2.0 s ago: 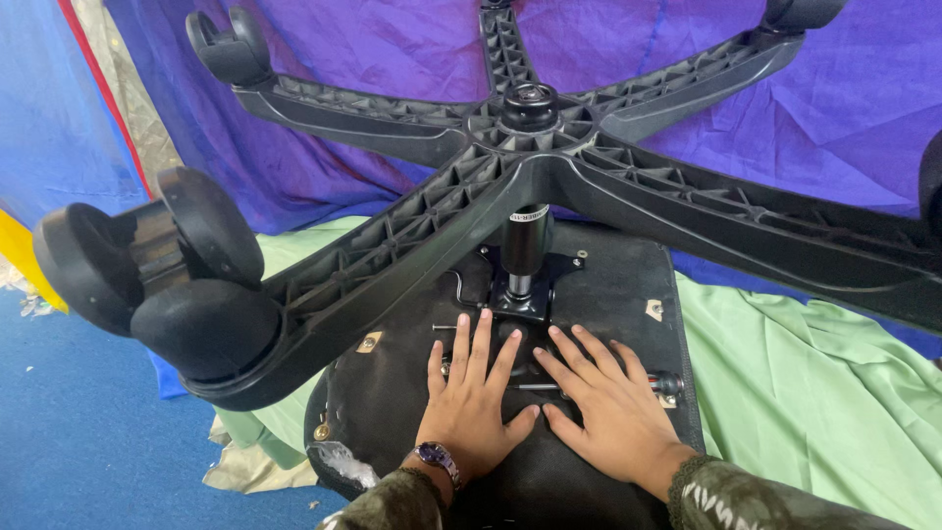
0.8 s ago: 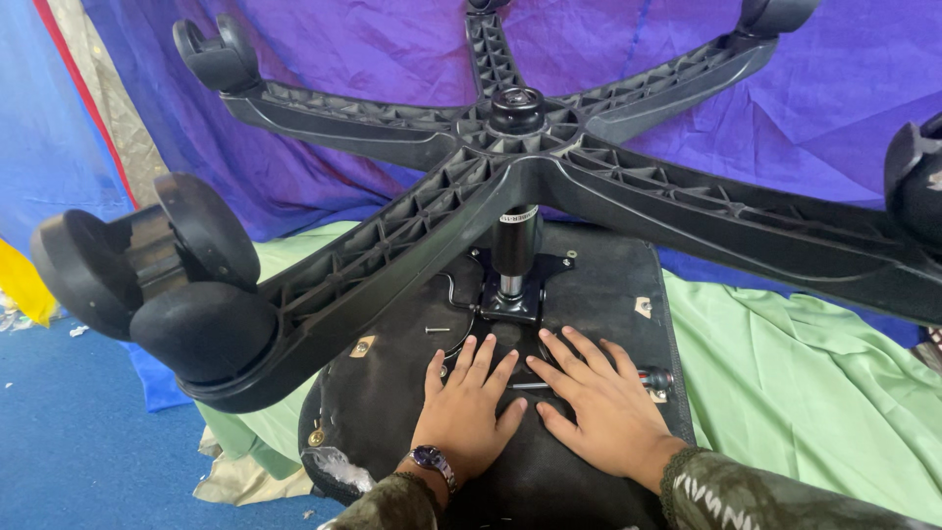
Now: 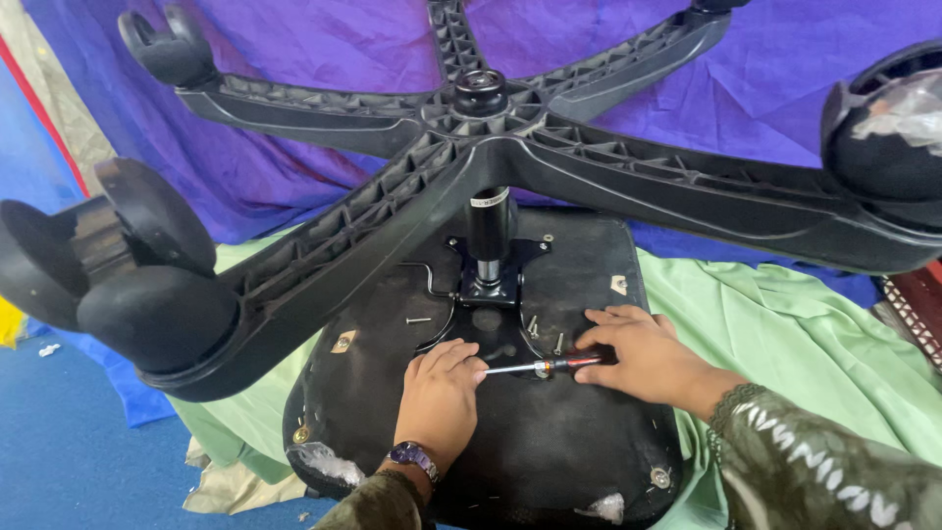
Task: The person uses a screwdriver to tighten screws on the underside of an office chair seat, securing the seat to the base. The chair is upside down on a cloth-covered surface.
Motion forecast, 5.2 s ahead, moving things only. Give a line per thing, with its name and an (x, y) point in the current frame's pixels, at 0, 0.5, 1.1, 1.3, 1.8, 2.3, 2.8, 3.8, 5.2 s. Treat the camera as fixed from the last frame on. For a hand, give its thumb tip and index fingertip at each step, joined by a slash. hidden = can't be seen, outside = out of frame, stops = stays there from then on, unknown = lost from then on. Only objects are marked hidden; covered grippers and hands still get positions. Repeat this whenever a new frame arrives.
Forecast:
screwdriver with red and black handle: (565, 362) (565, 331) (599, 311) (593, 309) (583, 311) (569, 312) (560, 317) (589, 313) (572, 311)
left hand: (481, 369)/(484, 370) (494, 380)/(489, 372) (545, 380)/(540, 364) stops
right hand: (582, 381)/(577, 349) (577, 336)/(586, 309) (607, 297)/(615, 240) (601, 296)/(609, 240) (589, 303)/(595, 247) (560, 295)/(566, 248) (560, 302)/(541, 257) (595, 291)/(585, 284) (586, 286)/(555, 230)

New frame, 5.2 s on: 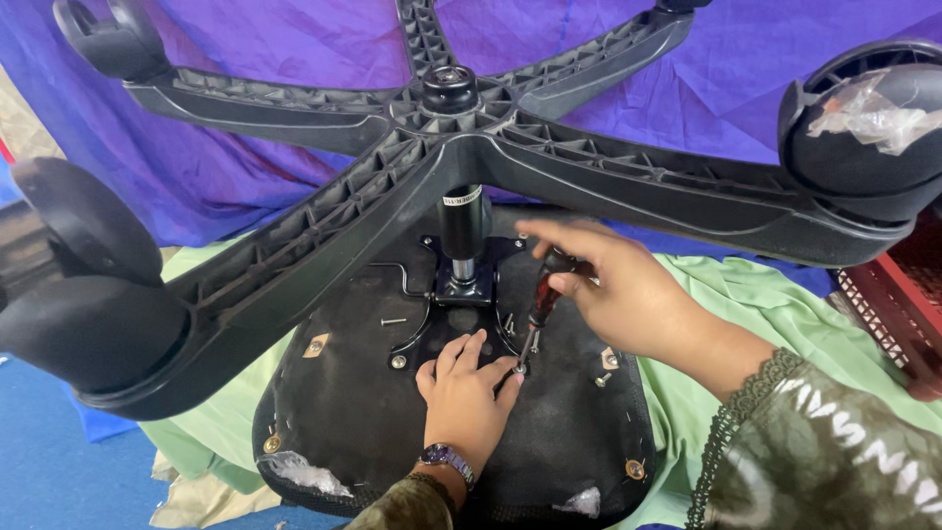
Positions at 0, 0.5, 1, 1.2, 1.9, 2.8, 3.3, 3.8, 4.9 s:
right hand: (556, 286)/(523, 230) (540, 288)/(533, 261) (543, 281)/(542, 250) (551, 283)/(539, 228) (549, 289)/(541, 239) (524, 303)/(521, 265) (534, 304)/(528, 252) (542, 286)/(539, 242) (539, 284)/(542, 244)

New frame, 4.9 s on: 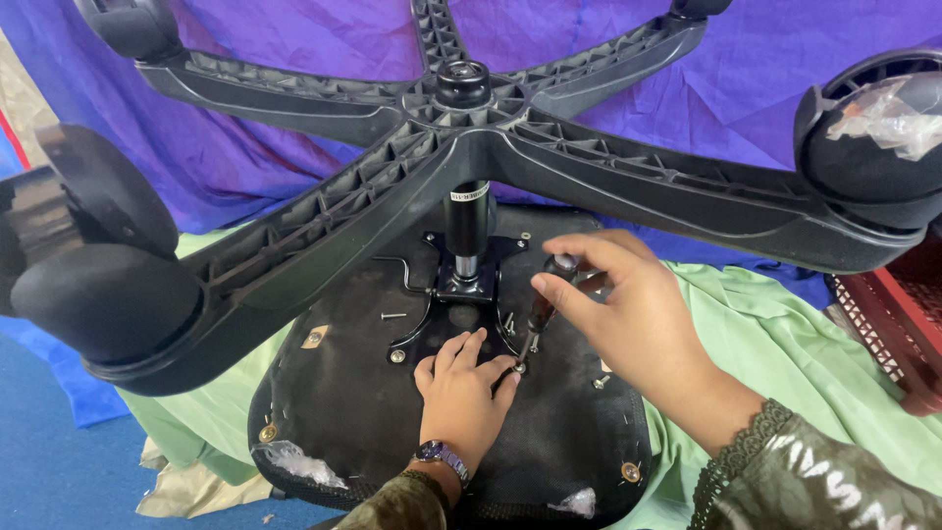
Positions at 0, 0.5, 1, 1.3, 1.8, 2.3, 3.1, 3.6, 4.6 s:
right hand: (545, 283)/(550, 243) (547, 285)/(545, 243) (539, 288)/(541, 243) (562, 282)/(549, 237) (562, 288)/(551, 245) stops

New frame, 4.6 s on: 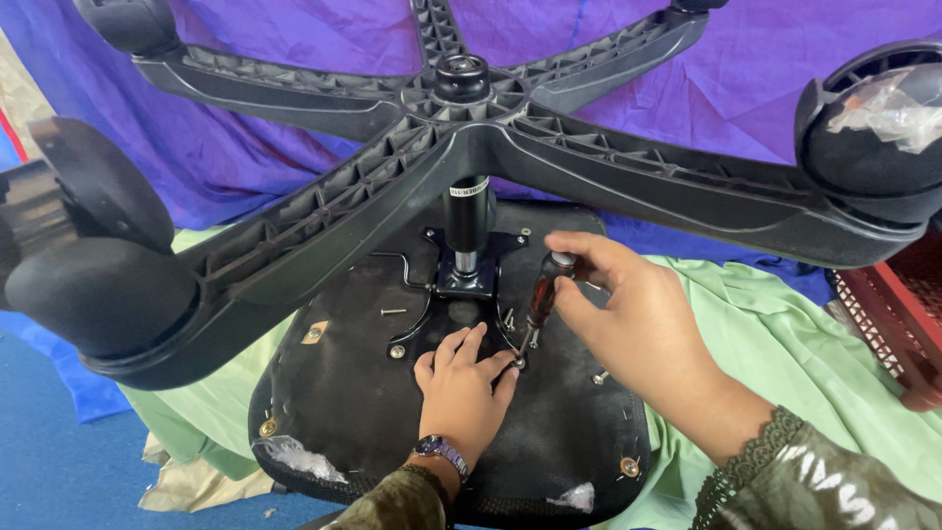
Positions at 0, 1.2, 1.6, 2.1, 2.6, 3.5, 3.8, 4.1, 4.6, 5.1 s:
right hand: (565, 289)/(558, 243) (568, 293)/(548, 245) (558, 288)/(542, 226) (566, 287)/(548, 241) (544, 285)/(531, 250) (559, 290)/(552, 238) (547, 291)/(538, 257) (562, 291)/(548, 241) (572, 287)/(560, 244) (559, 280)/(542, 235)

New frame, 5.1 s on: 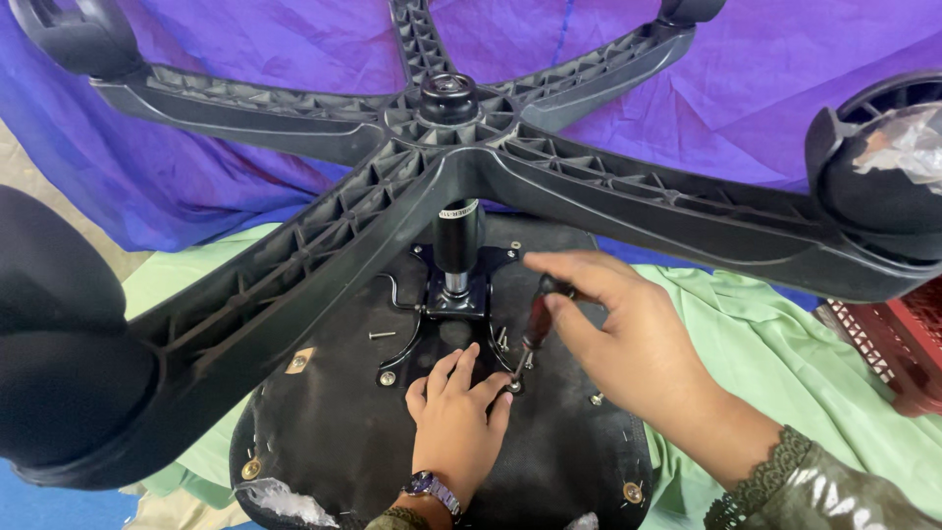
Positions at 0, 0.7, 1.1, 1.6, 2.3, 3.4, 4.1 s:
left hand: (506, 397)/(505, 379) (522, 390)/(504, 355) (546, 351)/(534, 325) (520, 369)/(526, 349) (527, 362)/(524, 353) (521, 384)/(509, 380) (518, 390)/(506, 381)
right hand: (552, 305)/(532, 259) (557, 331)/(536, 281) (543, 324)/(522, 279) (564, 313)/(547, 272) (561, 317)/(547, 266) (544, 318)/(523, 279) (533, 318)/(525, 270)

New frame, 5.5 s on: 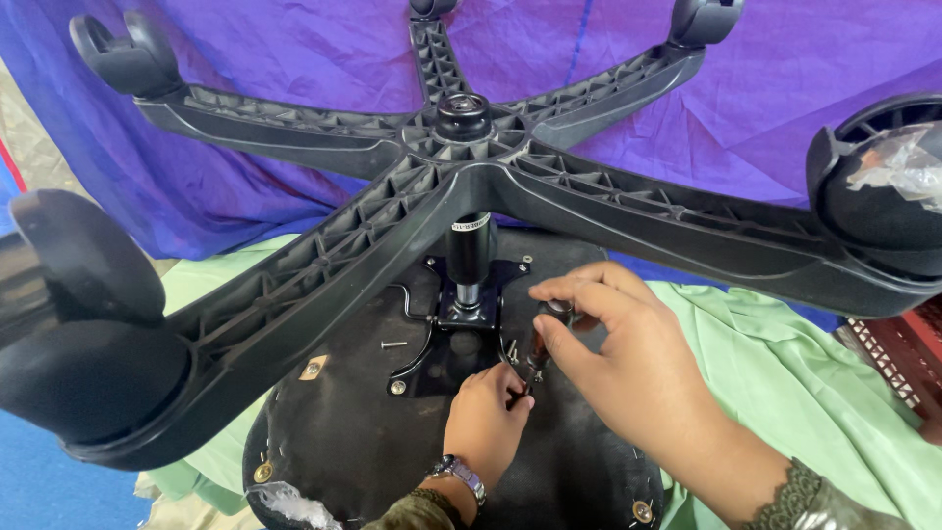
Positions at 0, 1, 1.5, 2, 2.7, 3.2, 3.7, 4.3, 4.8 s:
screwdriver with red and black handle: (540, 347) (544, 344) (543, 341) (542, 336) (546, 333) (548, 341) (552, 334) (565, 359) (626, 390)
silver screw: hidden hidden (525, 389) (526, 389) (531, 384) (534, 378) (539, 374) hidden hidden
left hand: (530, 400)/(516, 397) (522, 394)/(521, 381) (525, 398)/(523, 378) (527, 400)/(523, 379) (524, 399)/(523, 378) (523, 391)/(523, 381) (523, 392)/(520, 382) (528, 394)/(512, 387) (533, 390)/(503, 391)
right hand: (547, 330)/(538, 296) (548, 330)/(547, 292) (544, 327)/(545, 284) (563, 323)/(544, 276) (562, 317)/(545, 276) (552, 328)/(549, 303) (546, 344)/(534, 300) (579, 373)/(577, 327) (635, 388)/(649, 353)

